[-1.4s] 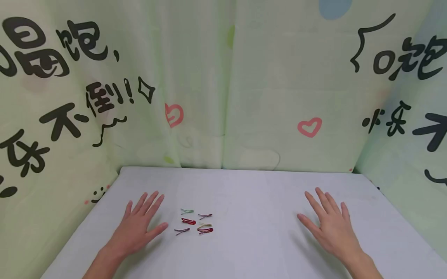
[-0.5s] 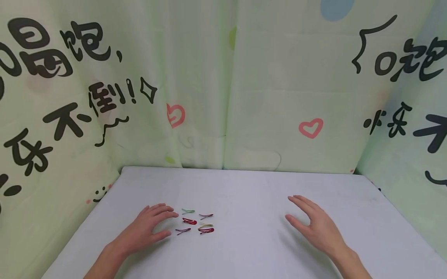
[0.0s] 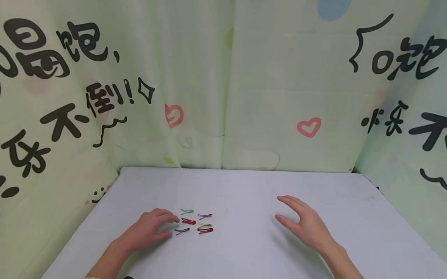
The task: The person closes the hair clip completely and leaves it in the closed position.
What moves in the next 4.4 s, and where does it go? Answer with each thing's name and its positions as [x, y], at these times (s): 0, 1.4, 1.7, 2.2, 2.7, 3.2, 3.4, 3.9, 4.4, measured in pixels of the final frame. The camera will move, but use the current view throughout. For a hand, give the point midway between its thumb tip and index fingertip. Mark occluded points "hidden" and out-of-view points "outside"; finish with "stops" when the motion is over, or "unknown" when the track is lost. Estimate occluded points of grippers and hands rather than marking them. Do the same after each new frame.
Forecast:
red snap hair clip: [182, 230] [183, 228] [192, 224] [203, 221] [215, 217] [225, 214] [228, 214] [231, 208] [232, 206]
left hand: [183, 226] [183, 226] [191, 223] [202, 220] [213, 215] [223, 213] [226, 212] [231, 206] [234, 206]
right hand: [281, 205] [273, 202] [271, 202] [265, 202] [254, 206] [242, 210] [241, 210] [240, 208] [242, 206]

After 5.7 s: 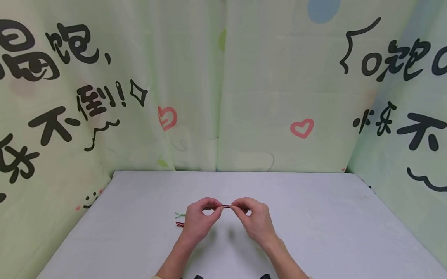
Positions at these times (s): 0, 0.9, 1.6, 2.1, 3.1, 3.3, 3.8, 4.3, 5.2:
red snap hair clip: [227, 205] [229, 204] [229, 207] [229, 207] [241, 202] [243, 202] [248, 202] [253, 204] [259, 209]
left hand: [228, 205] [228, 203] [229, 205] [219, 205] [192, 208] [189, 212] [185, 217] [186, 222] [185, 224]
right hand: [237, 205] [238, 205] [237, 207] [238, 206] [250, 203] [252, 202] [257, 202] [262, 202] [267, 208]

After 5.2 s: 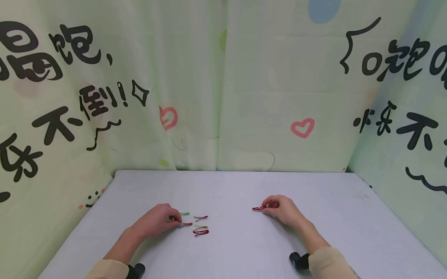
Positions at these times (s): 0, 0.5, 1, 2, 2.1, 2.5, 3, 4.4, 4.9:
red snap hair clip: [185, 224] [185, 224] [185, 220] [191, 210] [193, 210] [200, 208] [209, 209] [223, 207] [222, 208]
left hand: [186, 223] [186, 220] [186, 218] [192, 209] [193, 208] [200, 207] [209, 208] [222, 207] [222, 207]
right hand: [267, 207] [268, 208] [268, 208] [267, 196] [267, 197] [262, 200] [253, 204] [233, 206] [233, 207]

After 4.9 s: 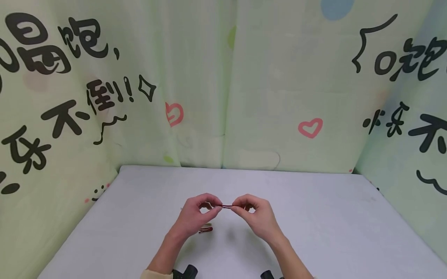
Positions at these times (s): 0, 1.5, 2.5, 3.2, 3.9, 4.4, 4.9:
red snap hair clip: [228, 206] [228, 203] [228, 206] [234, 207] [244, 207] [251, 209] [258, 210]
left hand: [228, 205] [227, 202] [226, 205] [210, 203] [195, 199] [190, 199] [190, 202]
right hand: [238, 205] [237, 203] [237, 207] [243, 206] [253, 206] [260, 208] [267, 209]

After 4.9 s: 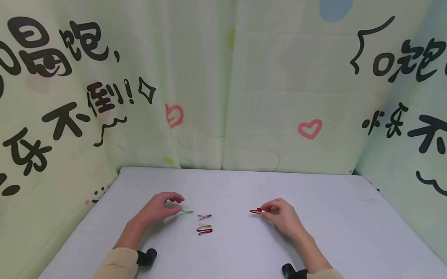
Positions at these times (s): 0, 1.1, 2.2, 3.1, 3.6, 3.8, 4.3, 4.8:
green snap hair clip: [186, 212] [187, 212] [186, 208] [194, 199] [204, 201] [209, 202] [221, 204] [228, 204]
left hand: [189, 204] [189, 209] [187, 207] [194, 200] [204, 199] [209, 201] [221, 203] [228, 202]
right hand: [267, 211] [274, 213] [275, 201] [274, 194] [265, 194] [259, 196] [245, 201] [239, 202]

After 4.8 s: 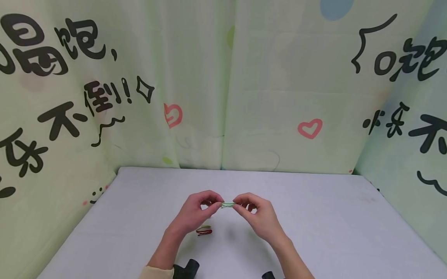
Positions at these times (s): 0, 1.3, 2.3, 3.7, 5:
green snap hair clip: [228, 205] [230, 205] [230, 204] [230, 209] [245, 213]
left hand: [228, 202] [230, 203] [230, 203] [227, 206] [206, 209]
right hand: [239, 203] [242, 204] [242, 204] [241, 210] [255, 212]

